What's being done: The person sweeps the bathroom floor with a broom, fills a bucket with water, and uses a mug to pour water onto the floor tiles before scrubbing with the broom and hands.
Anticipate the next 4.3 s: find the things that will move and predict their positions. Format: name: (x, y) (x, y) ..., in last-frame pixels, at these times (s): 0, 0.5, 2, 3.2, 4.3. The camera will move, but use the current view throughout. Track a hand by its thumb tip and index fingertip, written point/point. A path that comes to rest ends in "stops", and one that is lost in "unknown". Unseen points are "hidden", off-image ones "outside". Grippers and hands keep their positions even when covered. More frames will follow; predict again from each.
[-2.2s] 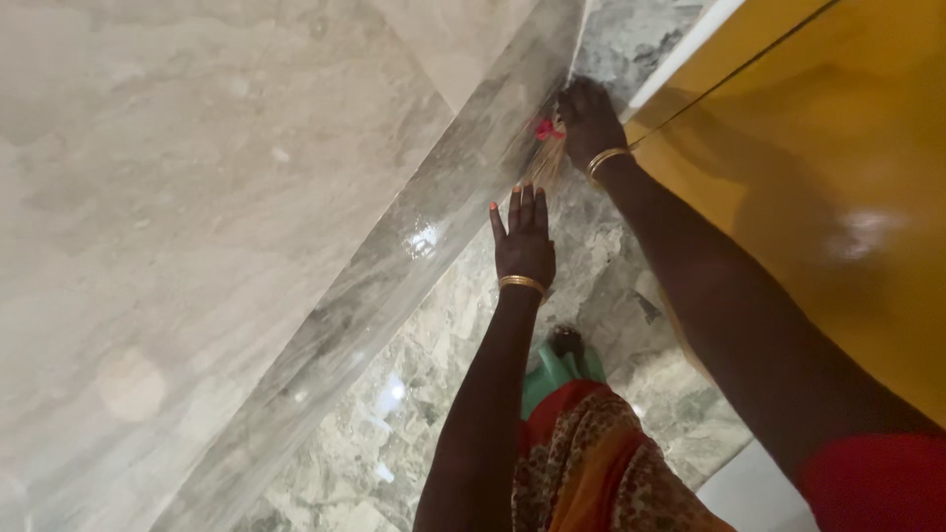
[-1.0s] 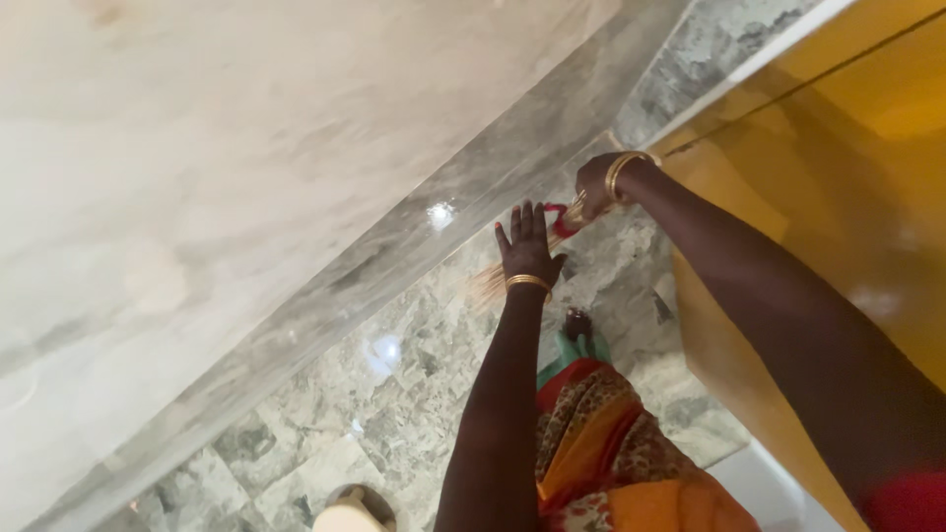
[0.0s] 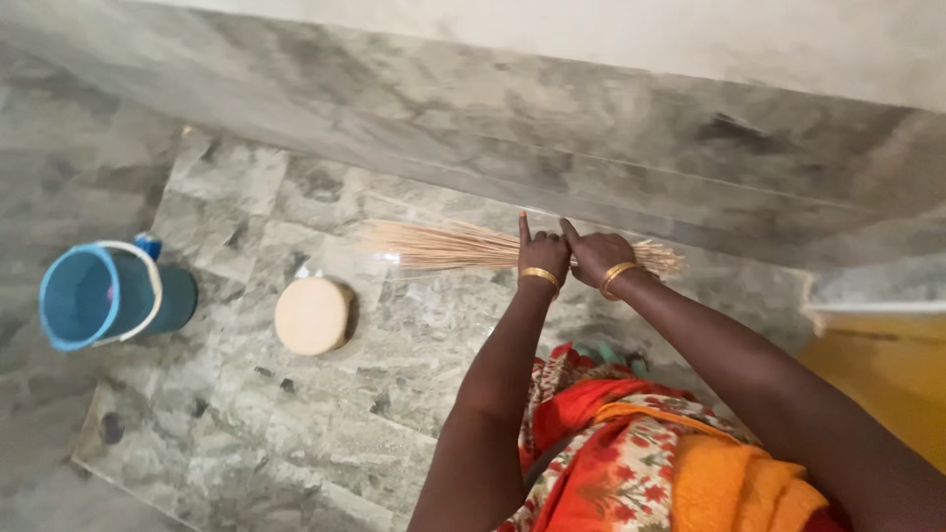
straw broom with red tie: (500, 248) (417, 121) outside outside outside
left hand: (559, 255)/(560, 236) (462, 133)/(461, 99) outside outside outside
right hand: (578, 271)/(567, 219) (498, 167)/(507, 144) outside outside outside

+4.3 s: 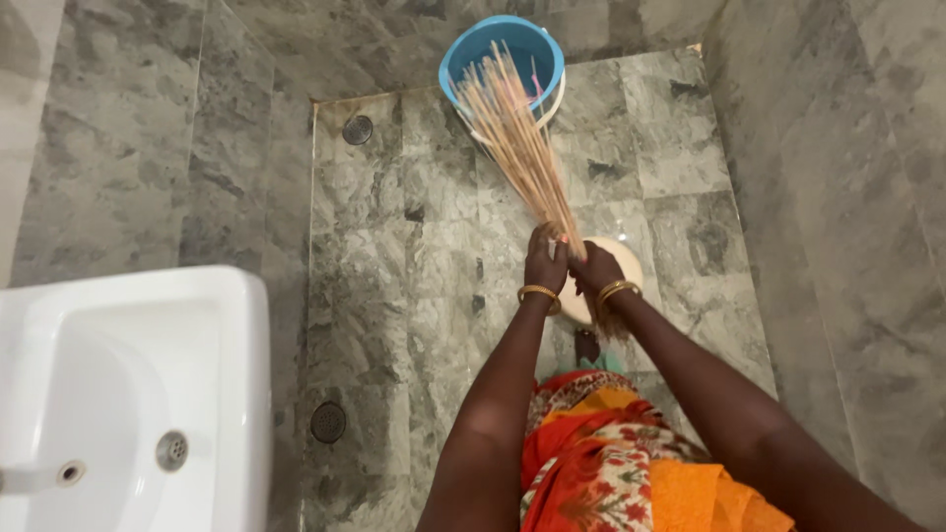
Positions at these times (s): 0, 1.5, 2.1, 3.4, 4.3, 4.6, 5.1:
straw broom with red tie: (541, 185) (529, 238) (538, 249) (493, 186) (448, 123) (422, 114) (300, 196)
round cream plastic stool: (603, 278) (603, 278) (603, 282) (568, 188) (554, 104) (520, 79) (373, 117)
left hand: (565, 235)/(551, 218) (581, 274)/(555, 276) (588, 278)/(562, 282) (557, 214)/(531, 217) (497, 176)/(465, 174) (473, 177)/(431, 172) (363, 240)/(314, 242)
right hand: (565, 257)/(572, 256) (588, 253)/(589, 250) (582, 262)/(578, 249) (569, 181)/(582, 167) (589, 94)/(594, 96) (552, 74)/(554, 71) (420, 102)/(421, 91)

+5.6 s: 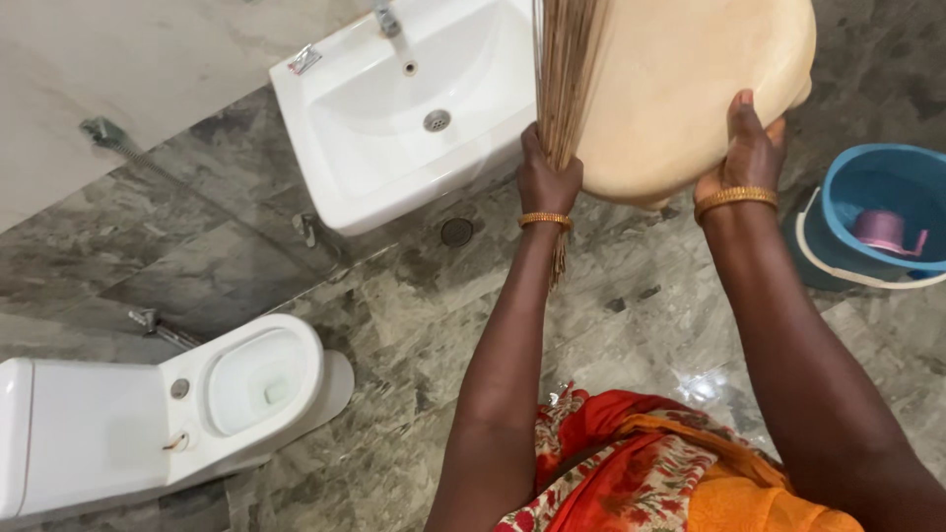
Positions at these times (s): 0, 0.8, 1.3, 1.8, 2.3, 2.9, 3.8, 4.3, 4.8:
straw broom with red tie: (563, 89) (393, 120) (336, 220) (238, 323) (192, 347) (251, 198) (284, 120) (303, 114) (306, 129)
round cream plastic stool: (687, 81) (517, 57) (416, 129) (308, 195) (271, 221) (368, 140) (390, 105) stops
left hand: (571, 157)/(540, 122) (447, 158)/(405, 156) (372, 214)/(327, 232) (293, 308)/(260, 338) (247, 340)/(210, 360) (315, 222)/(272, 222) (349, 143)/(311, 149) (361, 134)/(321, 140) (366, 149)/(329, 158)
right hand: (743, 94)/(761, 85) (587, 35)/(584, 35) (465, 70)/(449, 80) (341, 157)/(347, 156) (287, 198)/(301, 185) (422, 119)/(409, 125) (453, 89)/(443, 100) (460, 90)/(452, 108) (463, 93)/(444, 114)

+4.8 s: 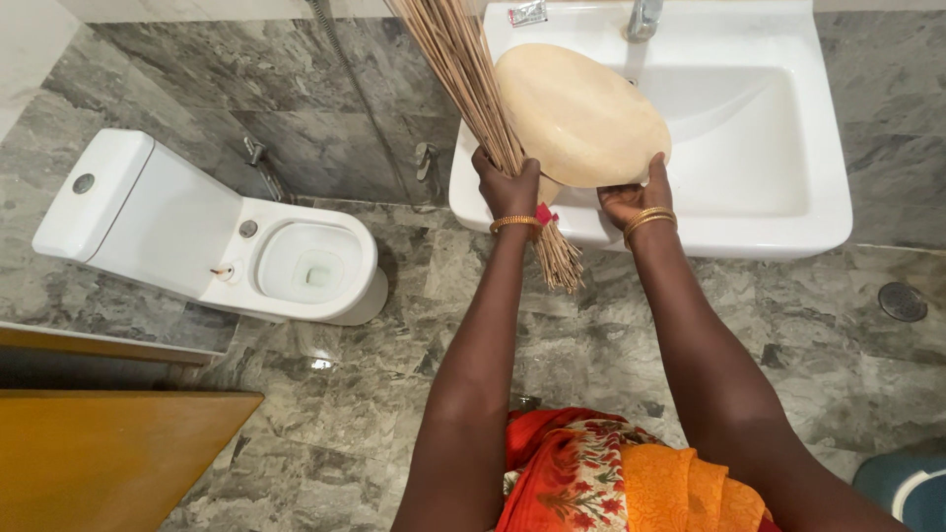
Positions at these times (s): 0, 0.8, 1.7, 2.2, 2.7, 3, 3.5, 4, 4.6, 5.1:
straw broom with red tie: (485, 106) (529, 100) (750, 135) (806, 153) (859, 232) (944, 302) outside outside outside outside
left hand: (529, 161)/(487, 145) (569, 148)/(526, 122) (773, 181)/(725, 153) (801, 176)/(764, 162) (848, 245)/(834, 235) (915, 316)/(910, 309) outside outside outside outside
right hand: (662, 154)/(625, 158) (638, 190)/(643, 180) (728, 224)/(753, 190) (770, 231)/(797, 209) (802, 283)/(840, 276) (860, 351)/(894, 350) outside outside outside outside

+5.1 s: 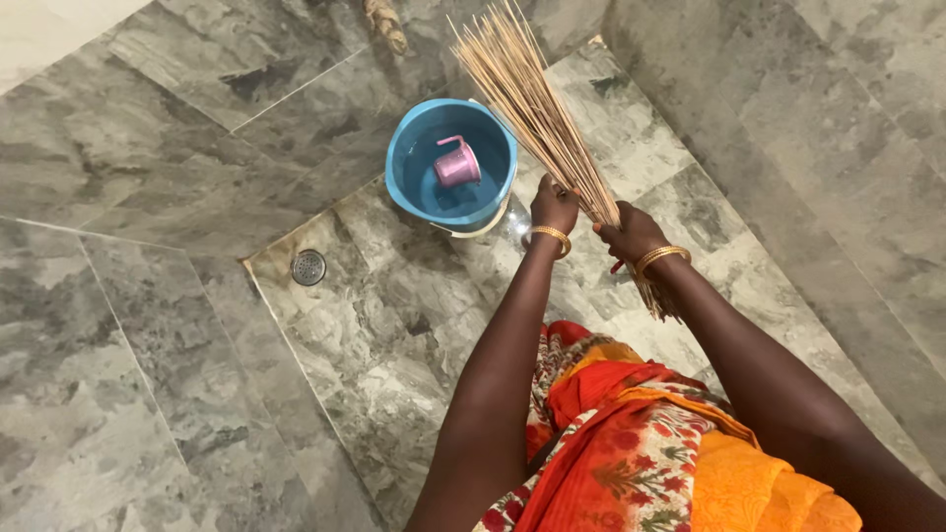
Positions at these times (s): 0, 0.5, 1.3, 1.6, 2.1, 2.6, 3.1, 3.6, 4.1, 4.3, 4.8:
straw broom with red tie: (568, 160) (573, 146) (566, 118) (571, 114) (579, 134) (580, 131) (598, 123) (587, 146) (570, 156) (565, 149) (557, 159)
left hand: (576, 189)/(548, 170) (575, 179)/(546, 153) (570, 170)/(554, 148) (570, 161)/(559, 140) (586, 167)/(572, 150) (590, 173)/(574, 159) (602, 157)/(586, 142) (588, 180)/(577, 167) (555, 194)/(547, 184) (535, 175)/(526, 162) (487, 182)/(488, 168)
right hand: (593, 227)/(607, 219) (586, 211)/(597, 212) (584, 172)/(591, 174) (586, 172)/(594, 167) (595, 189)/(600, 182) (596, 185)/(602, 178) (609, 168)/(616, 162) (601, 187)/(607, 180) (584, 193)/(592, 184) (583, 193)/(589, 184) (566, 195)/(574, 191)

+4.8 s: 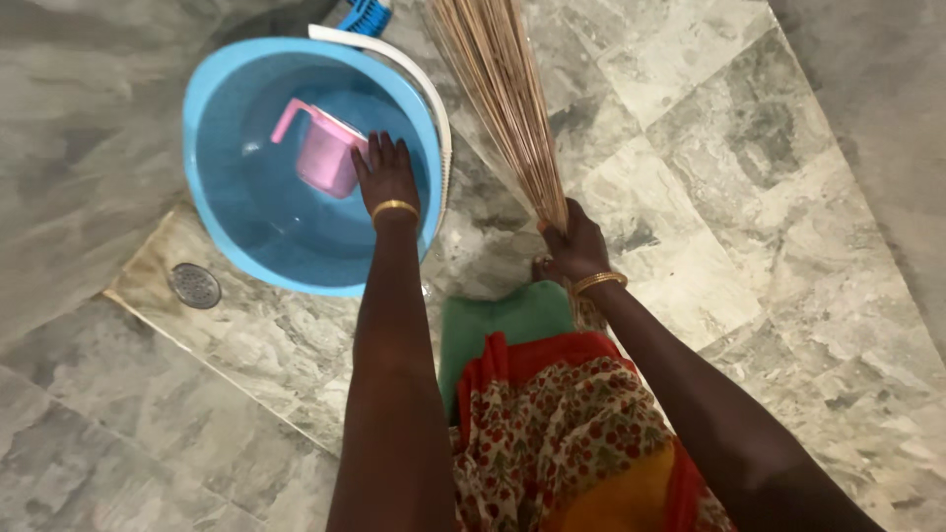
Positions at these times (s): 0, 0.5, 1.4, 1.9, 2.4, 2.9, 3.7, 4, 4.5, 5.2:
straw broom with red tie: (520, 140) (524, 146) (557, 125) (621, 84) (597, 67) (587, 53) (678, 94) (690, 105) (716, 127) (728, 186)
pink plastic mug: (330, 155) (336, 152) (389, 93) (563, 15) (518, 62) (503, 62) (655, 77) (671, 90) (714, 99) (766, 143)
left hand: (403, 170)/(398, 138) (355, 191)/(348, 181) (408, 172)/(412, 158) (565, 37)/(576, 16) (530, 104)/(533, 104) (521, 103)/(521, 103) (641, 121)/(643, 124) (656, 136)/(655, 138) (691, 144)/(687, 150) (745, 187)/(737, 192)
right hand: (542, 224)/(557, 202) (537, 220)/(551, 200) (570, 212)/(579, 199) (613, 129)/(616, 134) (587, 97)/(595, 92) (586, 63)/(596, 59) (644, 146)/(650, 144) (665, 157)/(668, 158) (684, 159)/(684, 172) (697, 223)/(694, 224)

